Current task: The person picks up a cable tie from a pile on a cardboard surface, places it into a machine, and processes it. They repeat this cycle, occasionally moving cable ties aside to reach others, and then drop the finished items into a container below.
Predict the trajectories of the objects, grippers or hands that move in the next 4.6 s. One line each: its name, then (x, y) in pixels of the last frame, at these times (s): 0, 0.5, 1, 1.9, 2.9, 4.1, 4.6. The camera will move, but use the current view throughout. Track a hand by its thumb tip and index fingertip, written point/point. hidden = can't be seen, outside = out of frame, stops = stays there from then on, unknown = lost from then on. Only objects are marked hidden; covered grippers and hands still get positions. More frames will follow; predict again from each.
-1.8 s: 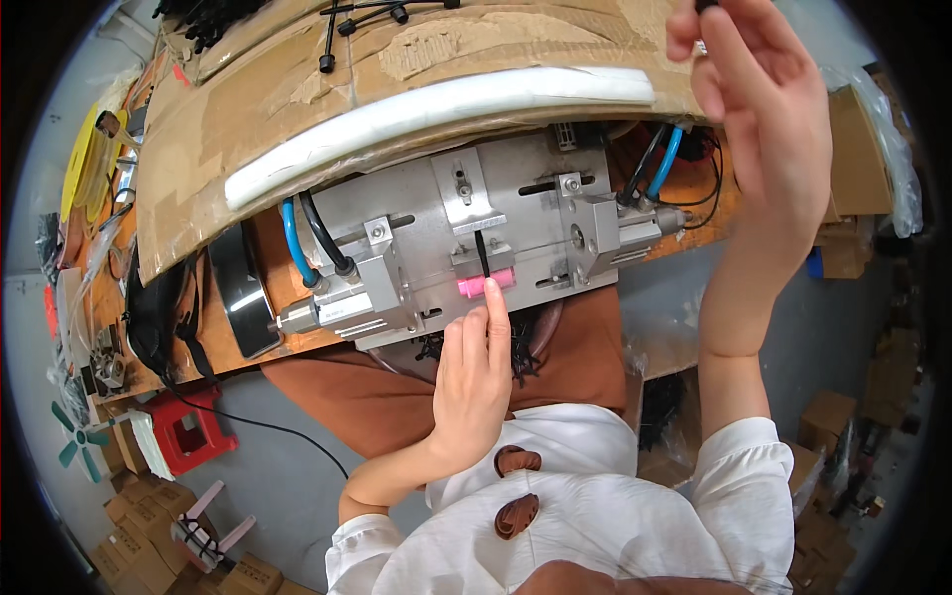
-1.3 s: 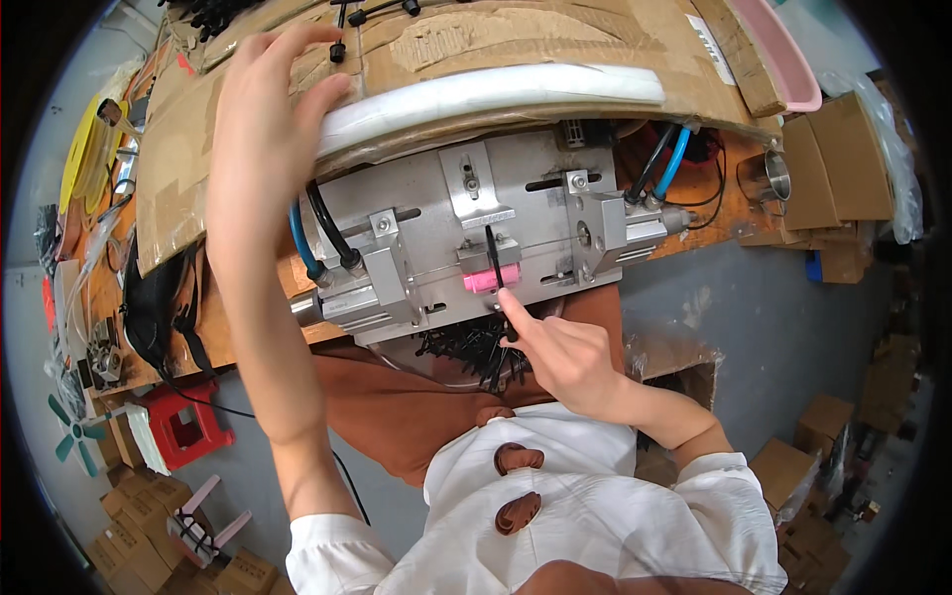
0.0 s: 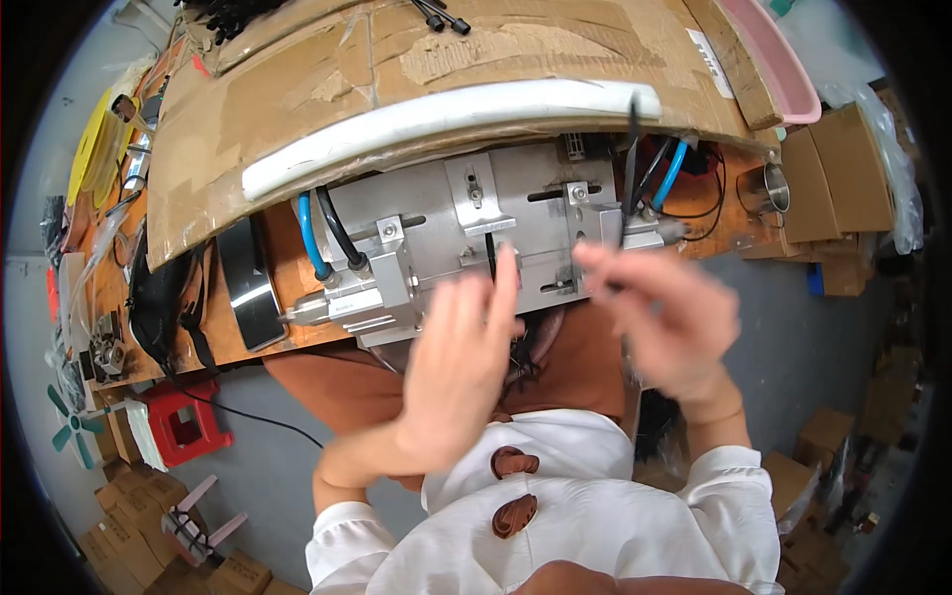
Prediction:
black cable tie: (628, 186) (495, 273) (498, 277) hidden hidden hidden hidden
black cable tie: (424, 12) (409, 103) (400, 202) hidden hidden hidden hidden
black cable tie: (445, 15) hidden hidden (498, 276) hidden hidden hidden
black cable tie: hidden hidden (346, 22) (315, 34) (496, 265) hidden hidden
left hand: (494, 315)/(500, 240) (451, 31)/(440, 19) (410, 312)/(413, 239) (305, 81)/(306, 43) (495, 346)/(504, 282) (289, 236)/(261, 168) (240, 180)/(224, 124)
right hand: (602, 277)/(596, 241) (517, 339)/(495, 289) outside (507, 343)/(503, 285) outside (399, 9)/outside outside

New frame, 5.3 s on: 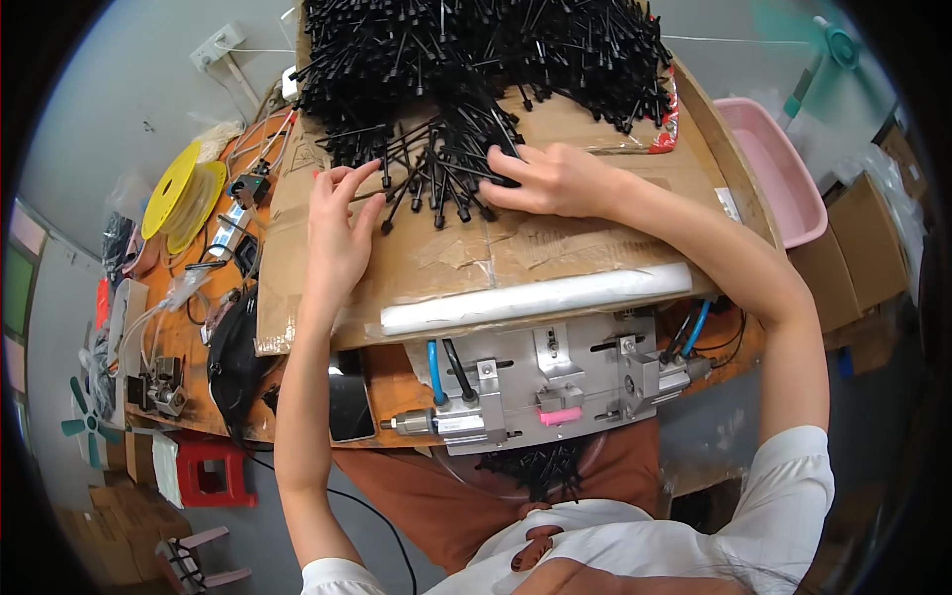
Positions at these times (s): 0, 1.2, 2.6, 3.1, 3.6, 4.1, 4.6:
bunch of black cable ties: (449, 161) (510, 198) (510, 198) (514, 189) (506, 214) stops
black cable tie: hidden hidden hidden hidden hidden (555, 394) (571, 406)
black cable tie: hidden hidden hidden hidden hidden (718, 234) (598, 404)
left hand: (377, 196)/(374, 161) (420, 210)/(445, 142) (531, 461)/(525, 409) (501, 217)/(493, 197) (420, 173)/(428, 148) (543, 457)/(558, 407) (466, 365)/(480, 329)
right hand: (518, 186)/(487, 182) (595, 145)/(590, 136) (562, 456)/(561, 411) (553, 182)/(539, 168) (693, 117)/(667, 109) (758, 274)/(731, 240) (585, 458)/(595, 419)

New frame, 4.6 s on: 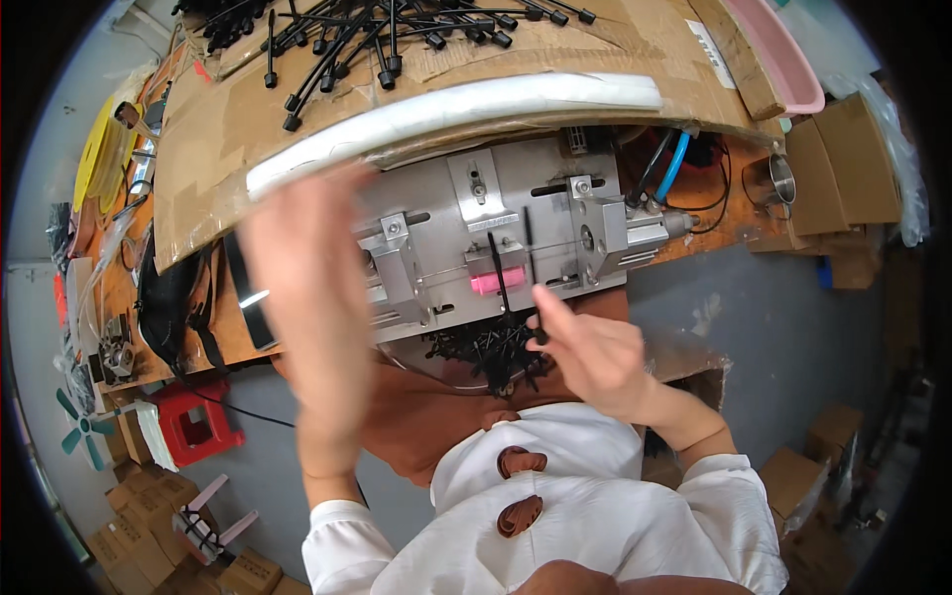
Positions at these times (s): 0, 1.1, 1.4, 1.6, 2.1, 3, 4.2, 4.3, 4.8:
black cable tie: (531, 268) (483, 277) hidden hidden hidden hidden hidden hidden hidden
black cable tie: hidden (293, 181) (480, 264) (485, 262) (497, 274) hidden hidden hidden hidden
black cable tie: hidden hidden hidden hidden hidden hidden (388, 81) (366, 133) (480, 271)
left hand: (344, 236)/(351, 185) (344, 269)/(295, 172) (492, 350)/(489, 287) (495, 340)/(493, 277) (334, 198)/(346, 156) (501, 342)/(496, 285) (335, 141)/(350, 110) (331, 207)/(339, 169) (495, 347)/(487, 288)
right hand: (530, 343)/(529, 290) (382, 45)/(387, 38) outside outside (545, 332)/(541, 291) outside (527, 316)/(504, 267) (563, 179)/(547, 141) outside

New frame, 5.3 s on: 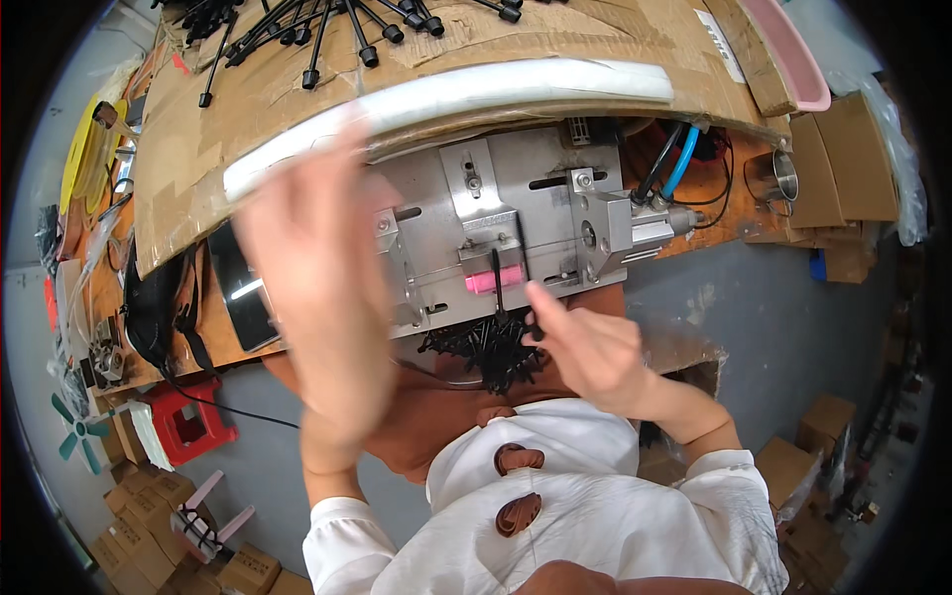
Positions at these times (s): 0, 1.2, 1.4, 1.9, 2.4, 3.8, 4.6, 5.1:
black cable tie: hidden (481, 247) (477, 285) hidden hidden hidden hidden hidden
black cable tie: hidden (651, 6) (602, 35) (481, 275) (498, 284) hidden hidden hidden
black cable tie: hidden hidden hidden hidden hidden (308, 123) (477, 241) hidden
black cable tie: hidden hidden hidden hidden hidden hidden (598, 284) (484, 268)
left hand: (361, 209)/(361, 125) (473, 291)/(491, 219) (391, 1)/outside (246, 25)/(244, 8) (486, 356)/(480, 297) (339, 223)/(313, 103) (477, 308)/(480, 235) (347, 99)/(335, 74)
right hand: (534, 333)/(530, 282) (693, 34)/(668, 14) (622, 130)/(615, 85) (505, 344)/(484, 295) (543, 1)/outside (506, 119)/(516, 69) (580, 316)/(596, 254) (506, 343)/(487, 277)

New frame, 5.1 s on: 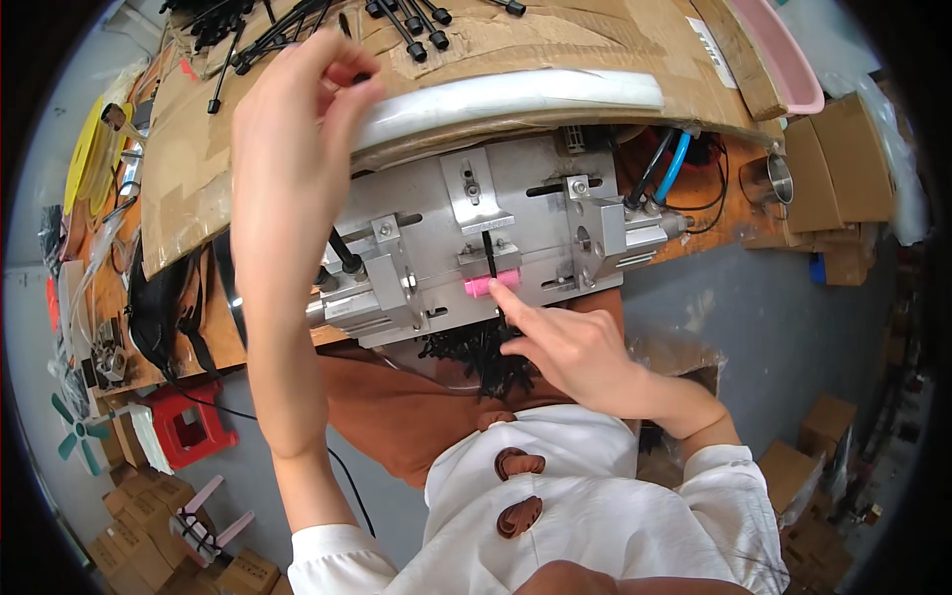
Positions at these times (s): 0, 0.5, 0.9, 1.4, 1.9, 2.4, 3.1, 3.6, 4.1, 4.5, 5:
black cable tie: (350, 42) (487, 261) (488, 257) (493, 276) (493, 276) (493, 276) hidden hidden hidden hidden hidden
black cable tie: hidden (247, 106) (247, 106) (273, 75) (284, 99) (280, 106) (491, 263) (504, 288) hidden hidden hidden
black cable tie: hidden hidden hidden (417, 2) (437, 14) hidden hidden hidden hidden hidden hidden
black cable tie: hidden hidden hidden hidden hidden hidden (681, 7) (535, 264) (494, 265) (496, 287) hidden
black cable tie: hidden hidden hidden hidden hidden hidden hidden hidden (349, 64) (440, 240) (485, 261)
left hand: (366, 99)/(355, 74) (492, 346)/(497, 281) (488, 338)/(499, 268) (275, 127)/(272, 117) (289, 170)/(291, 144) (283, 186)/(286, 156) (489, 350)/(496, 283) (363, 166)/(379, 97) (320, 122)/(319, 94) (450, 335)/(442, 260) (497, 335)/(502, 265)
right hand: (512, 342)/(496, 277) outside (488, 10)/(500, 3) (787, 29)/(794, 30) (482, 3)/outside outside (667, 20)/outside (539, 333)/(540, 276) (518, 331)/(498, 269) outside (615, 243)/(628, 204)

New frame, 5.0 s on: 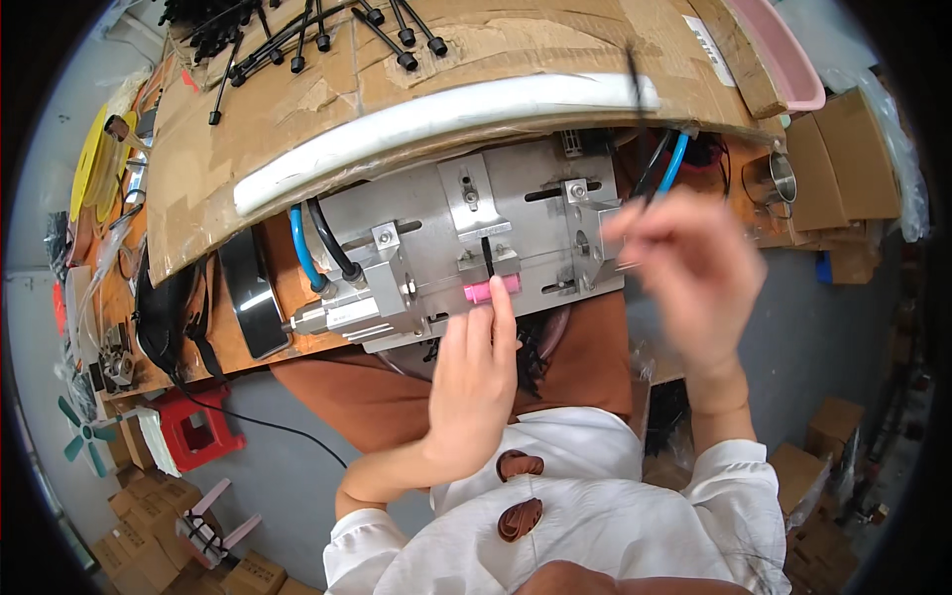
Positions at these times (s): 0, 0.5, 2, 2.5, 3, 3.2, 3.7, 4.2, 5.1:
black cable tie: (638, 119) (494, 274) hidden hidden hidden hidden hidden hidden hidden
black cable tie: (384, 37) (388, 59) hidden hidden hidden hidden hidden hidden hidden
black cable tie: hidden hidden (399, 192) (487, 263) hidden hidden hidden hidden hidden
black cable tie: hidden hidden hidden (641, 31) (492, 277) (501, 279) hidden hidden hidden
black cable tie: hidden hidden (398, 8) (398, 8) (399, 14) (415, 77) (489, 261) (498, 303) hidden
black cable tie: hidden hidden hidden hidden hidden hidden hidden (229, 65) (373, 113)
left hand: (501, 337)/(505, 267) (395, 75)/(382, 55) (423, 292)/(424, 233) (495, 342)/(500, 273) (399, 29)/(401, 10) (420, 175)/(428, 125) (488, 353)/(494, 282) (237, 138)/(238, 105) (379, 232)/(384, 113)
right hand: (617, 245)/(629, 206) (506, 347)/(496, 288) (539, 88)/(552, 63) (649, 91)/(642, 77) (510, 343)/(497, 289) (524, 349)/(521, 284) (581, 327)/(591, 264) (327, 33)/(297, 21) outside

